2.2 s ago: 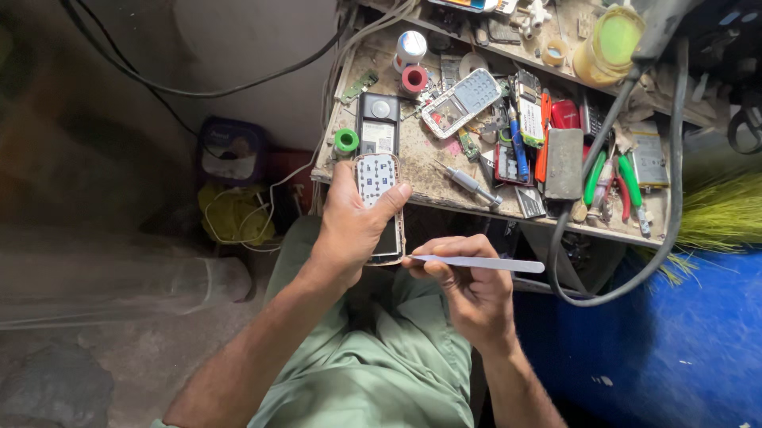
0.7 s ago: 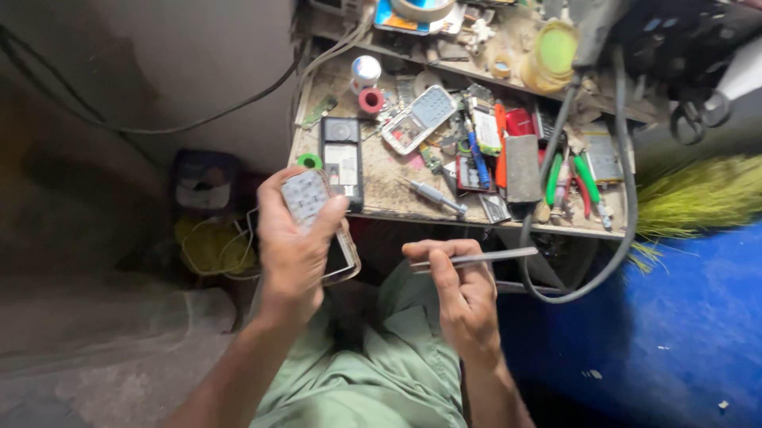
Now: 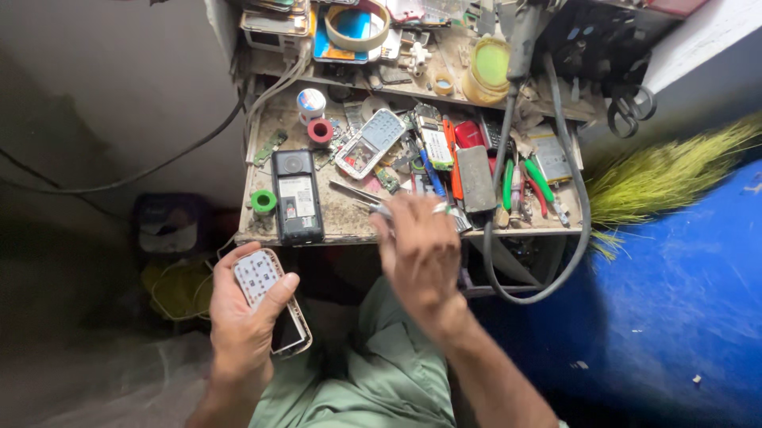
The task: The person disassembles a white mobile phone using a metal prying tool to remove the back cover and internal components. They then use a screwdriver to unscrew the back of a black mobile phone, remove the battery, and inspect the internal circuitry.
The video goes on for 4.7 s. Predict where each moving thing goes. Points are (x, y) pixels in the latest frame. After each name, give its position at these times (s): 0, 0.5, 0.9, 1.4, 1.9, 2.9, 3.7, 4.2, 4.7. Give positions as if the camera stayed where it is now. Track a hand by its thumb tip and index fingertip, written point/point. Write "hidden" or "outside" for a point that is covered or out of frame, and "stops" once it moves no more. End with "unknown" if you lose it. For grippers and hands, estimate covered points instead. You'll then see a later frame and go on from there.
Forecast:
phone circuit board with screen and white keypad: (269, 297) (314, 291) (337, 285) (340, 288) (343, 284) (348, 290) (361, 318) (354, 318) (352, 318)
beige phone housing frame: (295, 308) (321, 269) (363, 281) (359, 285) (361, 282) (371, 289) (376, 333) (367, 334) (367, 333)
left hand: (289, 281)/(258, 248) (328, 291)/(260, 237) (353, 311)/(331, 248) (358, 313)/(322, 250) (353, 312)/(327, 257) (355, 320)/(327, 283) (360, 356)/(348, 298) (349, 350)/(338, 301) (347, 351)/(334, 301)
right hand: (375, 221)/(388, 206) (366, 308)/(350, 284) (383, 294)/(368, 273) (365, 296)/(353, 285) (363, 300)/(356, 288) (367, 313)/(365, 274) (388, 350)/(366, 279) (378, 348)/(366, 280) (382, 348)/(359, 278)

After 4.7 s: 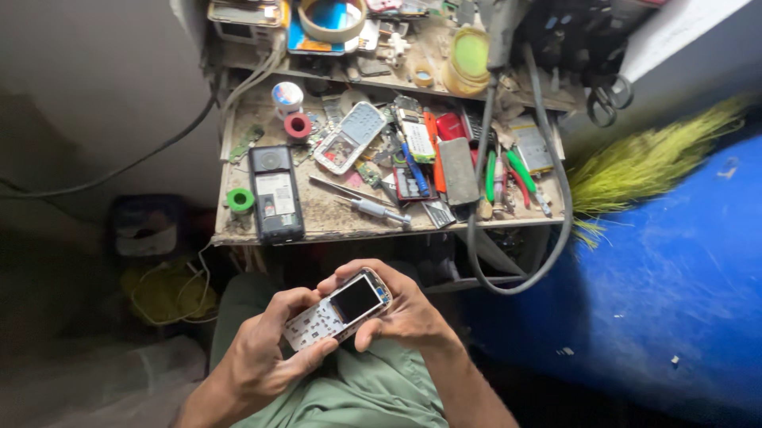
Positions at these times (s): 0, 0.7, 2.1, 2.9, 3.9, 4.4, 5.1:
phone circuit board with screen and white keypad: (335, 313) (343, 307) (314, 319) (309, 319) (314, 328) (314, 336) (317, 350)
beige phone housing frame: (350, 327) (358, 324) (331, 321) (331, 318) (336, 325) (334, 326) (341, 347)
metal tweezers: (348, 190) (348, 190) (348, 190) (329, 181) (418, 272) (403, 329) (414, 325)
left hand: (330, 346)/(316, 296) (336, 344)/(321, 290) (343, 347)/(325, 316) (335, 332)/(305, 291) (336, 340)/(310, 295) (333, 340)/(307, 303) (349, 365)/(324, 315)
right hand: (365, 342)/(341, 272) (376, 333)/(349, 265) (385, 195)/(383, 188) (345, 191)/(356, 189) (392, 290)/(399, 265) (376, 325)/(374, 316) (386, 341)/(385, 326)

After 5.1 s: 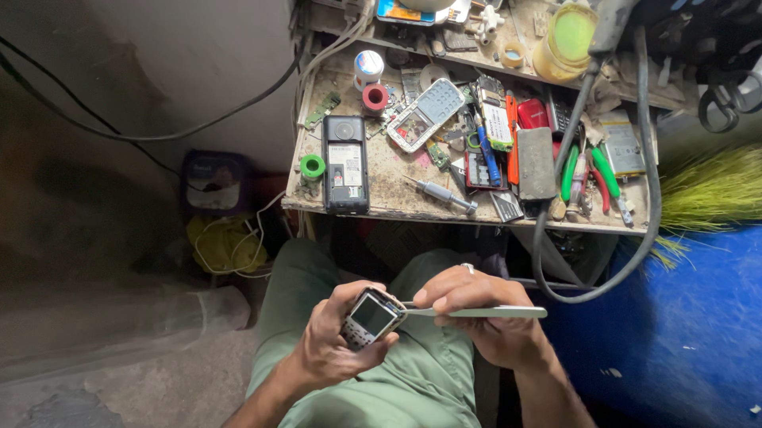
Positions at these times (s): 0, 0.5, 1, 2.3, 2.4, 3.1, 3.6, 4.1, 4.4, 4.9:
phone circuit board with screen and white keypad: (368, 320) (370, 314) (369, 299) (361, 297) (361, 298) (359, 298) (357, 298) (344, 286) (340, 286) (338, 273)
beige phone housing frame: (392, 322) (392, 317) (390, 300) (382, 297) (383, 297) (381, 297) (376, 302) (369, 294) (376, 292) (374, 283)
metal tweezers: (476, 313) (475, 294) (466, 308) (441, 318) (442, 315) (443, 305) (434, 312) (438, 290) (446, 276) (467, 266)
left hand: (396, 341)/(380, 287) (393, 348)/(385, 273) (394, 326)/(372, 252) (380, 317)/(358, 249) (378, 317)/(357, 249) (372, 321)/(354, 247) (367, 316)/(352, 246) (340, 298)/(372, 269) (337, 285)/(367, 264) (363, 281)/(364, 265)
right hand: (441, 324)/(444, 308) (442, 307)/(444, 292) (426, 307)/(434, 290) (405, 308)/(414, 296) (406, 308)/(417, 295) (414, 306)/(422, 294) (403, 307)/(414, 297) (418, 292)/(420, 276) (433, 277)/(428, 263) (461, 265)/(444, 259)

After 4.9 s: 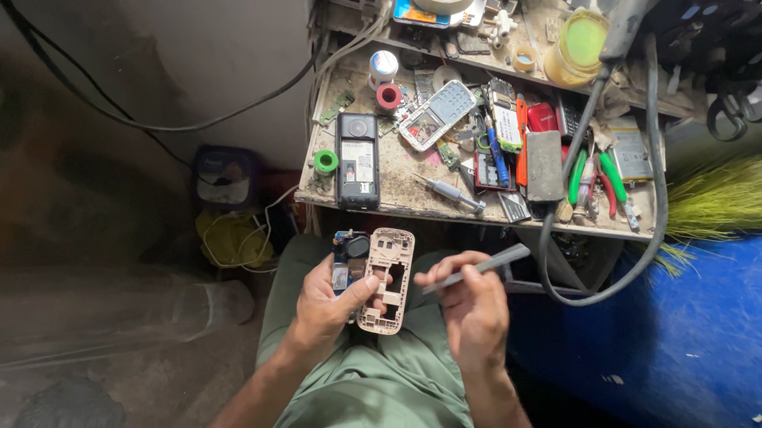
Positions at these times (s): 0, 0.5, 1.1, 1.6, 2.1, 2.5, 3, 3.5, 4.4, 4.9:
phone circuit board with screen and white keypad: (349, 271) (361, 266) (355, 252) (346, 249) (320, 239) (333, 283) (368, 300) (395, 314) (385, 312) (380, 315)
beige phone housing frame: (386, 282) (445, 252) (486, 140) (496, 138) (465, 151) stops
metal tweezers: (479, 267) (494, 229) (527, 122) (531, 116) (519, 129) (377, 295) (420, 308) (440, 313) (426, 323) (424, 328)
left hand: (373, 279)/(374, 264) (338, 242)/(385, 234) (322, 222)/(377, 216) (336, 231)/(364, 205) (306, 226)/(323, 204) (325, 271)/(342, 267) (346, 287)/(379, 305) (372, 329)/(367, 344) (370, 321)/(378, 298) (362, 332)/(375, 302)
right hand: (471, 267)/(455, 260) (472, 240)/(464, 252) (505, 125)/(515, 151) (513, 121)/(524, 136) (493, 133)/(507, 138) (359, 301)/(351, 283) (388, 308)/(383, 298) (409, 311)/(409, 302) (394, 321)/(395, 312) (390, 331)/(392, 318)

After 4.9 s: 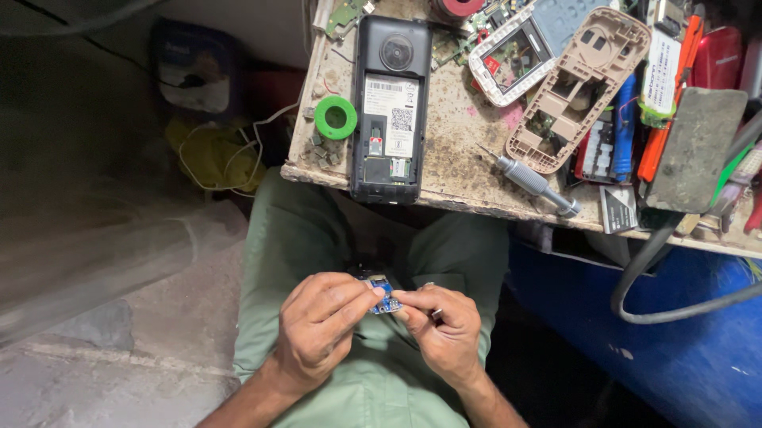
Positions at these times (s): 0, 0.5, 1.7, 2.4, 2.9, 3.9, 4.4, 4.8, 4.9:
phone circuit board with screen and white keypad: (381, 295) (378, 295) (379, 319) (394, 296) (401, 272) stops
metal tweezers: (436, 314) (434, 316) (449, 295) (446, 297) (460, 271) (460, 278) stops
left hand: (354, 316)/(374, 288) (351, 315)/(371, 288) (375, 305)/(380, 293) (402, 281)/(420, 247) (413, 265)/(433, 231) (414, 264)/(432, 227) (416, 269)/(429, 227) stops
right hand: (392, 310)/(396, 295) (389, 311)/(393, 296) (403, 310)/(410, 290) (417, 286)/(429, 272) (427, 263)/(439, 251) stops

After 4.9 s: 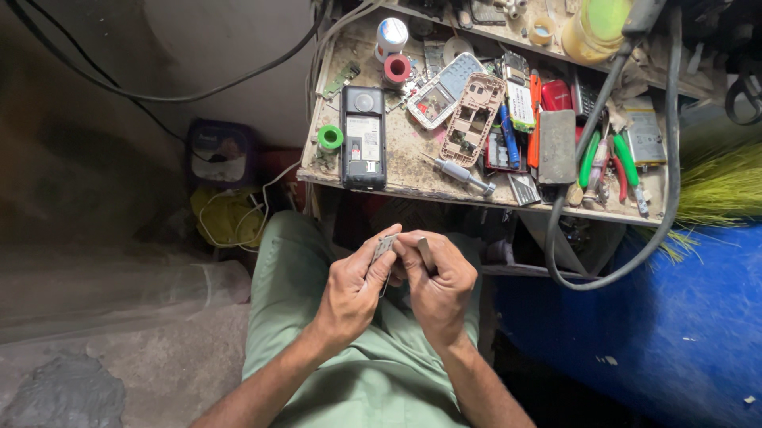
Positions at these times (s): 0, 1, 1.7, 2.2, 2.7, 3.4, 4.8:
metal tweezers: (426, 256) (432, 253) (428, 258) (425, 255) (424, 259) (420, 246) (407, 247)

